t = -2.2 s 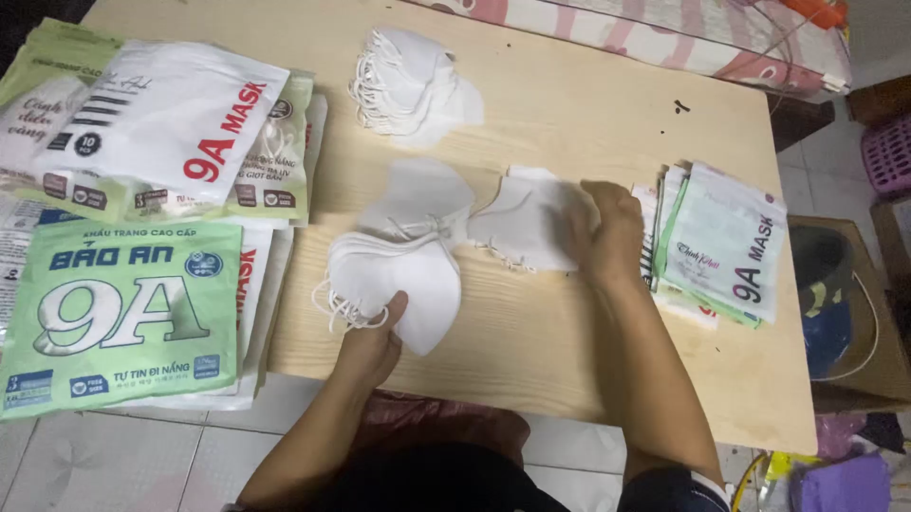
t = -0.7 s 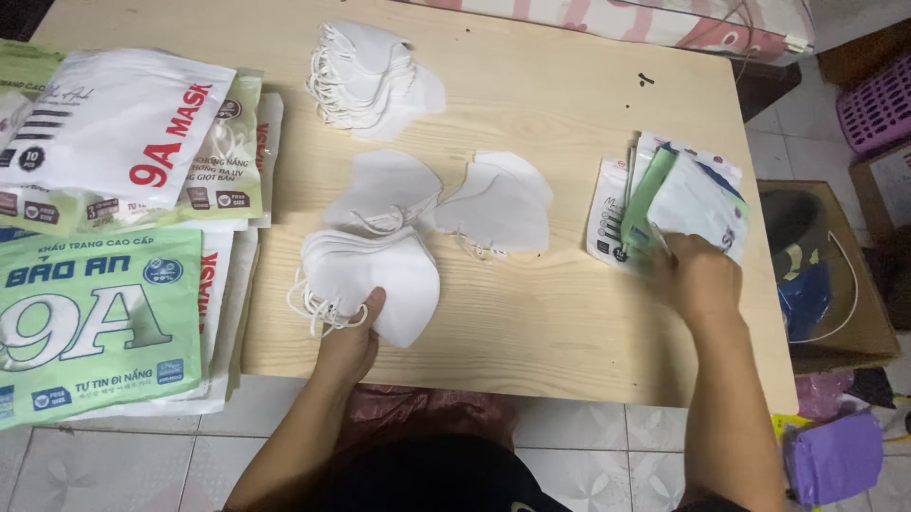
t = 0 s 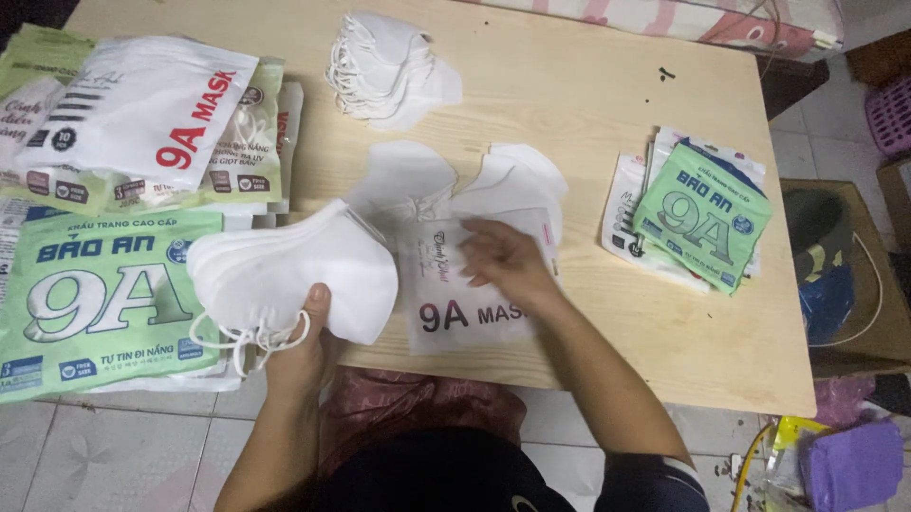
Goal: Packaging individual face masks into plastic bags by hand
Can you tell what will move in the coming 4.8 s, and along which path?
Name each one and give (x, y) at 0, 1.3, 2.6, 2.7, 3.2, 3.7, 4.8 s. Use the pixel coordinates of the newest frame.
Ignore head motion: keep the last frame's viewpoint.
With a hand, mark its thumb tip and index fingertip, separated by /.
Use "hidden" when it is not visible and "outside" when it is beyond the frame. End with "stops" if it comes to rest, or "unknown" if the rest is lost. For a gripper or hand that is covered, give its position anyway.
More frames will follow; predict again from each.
stack of white face masks: (296, 277) (638, 307) (612, 304) (611, 303) (610, 306) (608, 307) (588, 318)
translucent 9A mask bag with purple lettering: (477, 282) (485, 275) (450, 308) (447, 306) (434, 304) stops
left hand: (330, 277)/(316, 265) (500, 371)/(490, 303) (527, 374)/(535, 311) (519, 369)/(530, 309) (511, 349)/(514, 289) (533, 367)/(514, 335) (483, 330)/(499, 288)
right hand: (463, 253)/(464, 223) (646, 340)/(655, 315) (624, 336)/(636, 317) (623, 335)/(635, 314) (623, 335)/(633, 318) (622, 335)/(633, 315) (612, 332)/(631, 291)

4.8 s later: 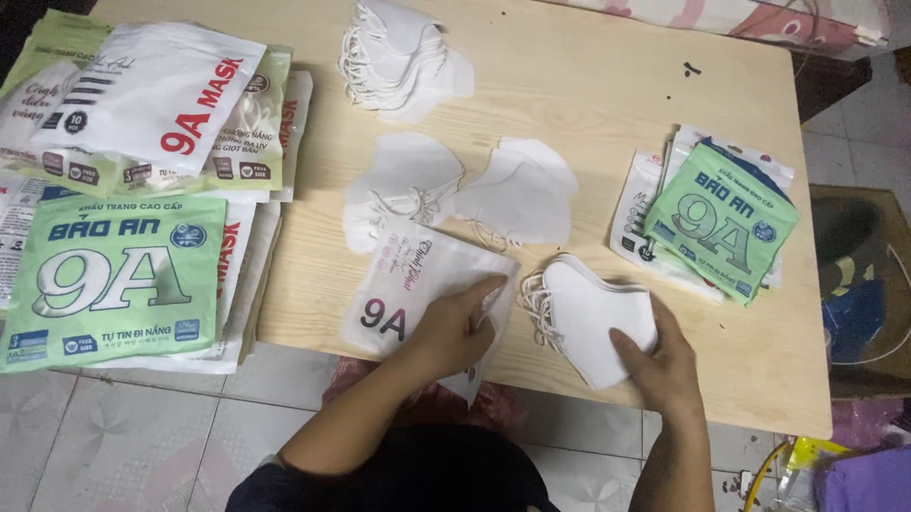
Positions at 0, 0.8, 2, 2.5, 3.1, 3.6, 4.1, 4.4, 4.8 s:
stack of white face masks: (594, 319) (605, 319) (598, 317) (593, 316) (543, 344) (531, 341) (526, 337) (528, 342) (473, 309)
translucent 9A mask bag with purple lettering: (430, 302) (457, 282) (432, 273) (430, 277) (435, 273) (439, 283) (434, 291) (438, 290) (433, 301)
left hand: (484, 324)/(503, 283) (491, 363)/(521, 309) (473, 311)/(488, 285) (471, 310)/(483, 280) (473, 305)/(486, 268) (505, 330)/(507, 274) (508, 327)/(516, 275) (511, 332)/(518, 277) (512, 343)/(528, 289)
right hand: (618, 334)/(641, 293) (491, 385)/(475, 350) (608, 336)/(672, 314) (615, 340)/(629, 335) (570, 351)/(580, 331) (536, 341)/(550, 326) (518, 350)/(530, 317) (535, 350)/(556, 312) (514, 350)/(517, 333)

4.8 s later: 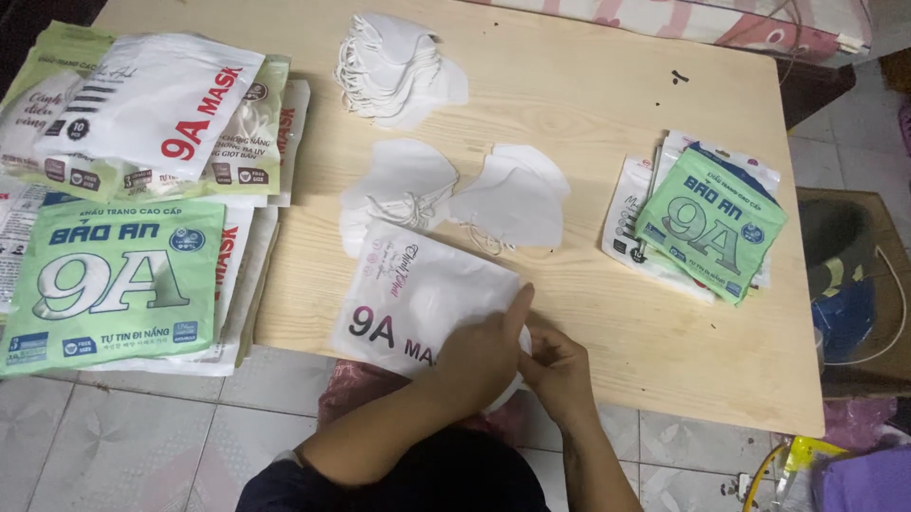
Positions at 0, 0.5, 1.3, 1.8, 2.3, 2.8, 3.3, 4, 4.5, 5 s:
translucent 9A mask bag with purple lettering: (430, 303) (437, 309) (488, 375) (495, 313) (497, 327) (533, 291) (492, 270) outside outside outside
left hand: (509, 344)/(524, 290) (537, 383)/(546, 305) (505, 357)/(484, 287) (449, 283)/(460, 281) (463, 290)/(472, 294) (459, 321)/(469, 323) (478, 333)/(464, 300) outside outside outside
right hand: (511, 351)/(513, 334) (492, 336)/(551, 312) (550, 351)/(525, 341) (600, 297)/(604, 260) (544, 304)/(551, 287) (600, 264)/(598, 255) (577, 244)/(561, 239) (575, 252)/(566, 247) (554, 258)/(547, 254) (553, 273)/(548, 267)

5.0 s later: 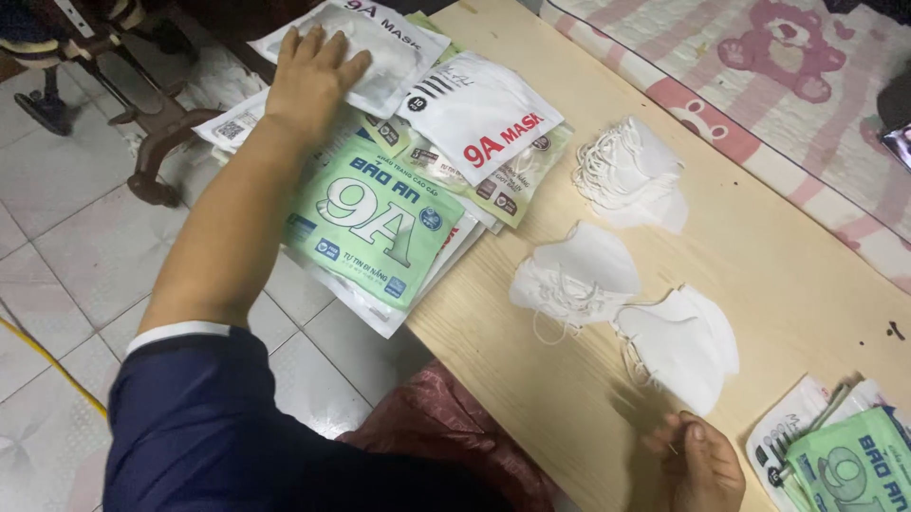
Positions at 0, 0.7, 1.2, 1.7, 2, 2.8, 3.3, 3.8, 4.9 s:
translucent 9A mask bag with purple lettering: (363, 54) (369, 66) (363, 67) (362, 61) (385, 62) (412, 74) stops
white 9A mask bag with red lettering: (481, 111) (481, 111) (481, 111) (471, 103) (485, 120) (520, 124) stops
small bunch of folded white face masks: hidden hidden hidden hidden hidden hidden hidden (680, 332) (615, 372)
left hand: (338, 93)/(367, 56) (348, 139)/(388, 84) (354, 123)/(373, 89) (349, 106)/(373, 85) (365, 123)/(399, 108) (582, 360)/(620, 335) (655, 318)/(672, 312) (640, 321)/(655, 315) (627, 340)/(631, 353)
right hand: (692, 428)/(686, 418) (677, 421)/(671, 412) (553, 302)/(553, 285) (468, 165)/(469, 162) (485, 184)/(485, 168) (748, 312)/(759, 305) (669, 335)/(709, 324) (685, 360)/(723, 338) (700, 358)/(736, 358)

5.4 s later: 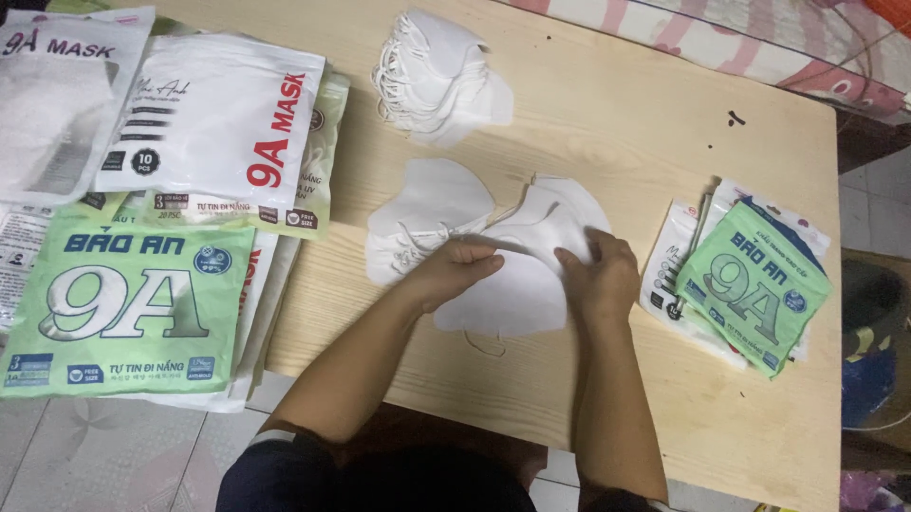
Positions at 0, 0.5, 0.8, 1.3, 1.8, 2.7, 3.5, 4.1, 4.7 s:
small bunch of folded white face masks: (501, 294) (495, 285) (493, 286) (495, 297) (484, 257) (493, 282) (495, 281) (494, 281) (485, 282)
folded white face mask: (552, 228) (627, 260) (524, 295) (497, 299) hidden hidden hidden hidden hidden
folded white face mask: hidden hidden (561, 214) (561, 214) (562, 214) (634, 261) (500, 279) hidden hidden
folded white face mask: hidden hidden hidden hidden hidden hidden (560, 208) (558, 212) (568, 268)
left hand: (500, 262)/(511, 270) (491, 248)/(498, 262) (498, 247)/(508, 262) (499, 254)/(510, 265) (459, 218)/(464, 218) (483, 244)/(489, 251) (489, 243)/(503, 252) stops
right hand: (558, 253)/(588, 231) (664, 248)/(677, 252) (539, 272)/(551, 273) (512, 272)/(522, 274) (554, 251)/(579, 223) (655, 263)/(689, 228) (526, 264)/(536, 238) (568, 226)/(606, 191) (610, 245)/(616, 248)

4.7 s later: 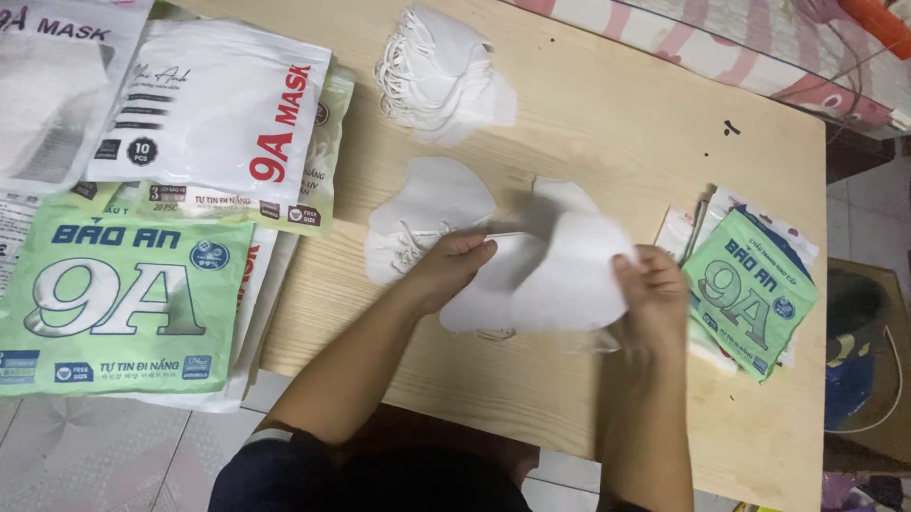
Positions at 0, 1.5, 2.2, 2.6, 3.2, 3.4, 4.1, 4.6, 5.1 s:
small bunch of folded white face masks: (491, 284) (506, 287) (513, 287) (508, 290) (505, 292) (505, 293) (497, 295) (506, 286) (507, 287)
folded white face mask: hidden (620, 210) (518, 284) hidden hidden hidden hidden hidden hidden
folded white face mask: hidden hidden (559, 212) (559, 212) (557, 215) (556, 216) (615, 242) (524, 279) (525, 275)
right hand: (619, 252)/(625, 254) (661, 221)/(674, 220) (555, 271)/(559, 273) (580, 225)/(601, 216) (572, 234)/(600, 209) (571, 235)/(599, 211) (669, 242)/(685, 227) (566, 269)/(575, 264) (569, 269)/(585, 267)

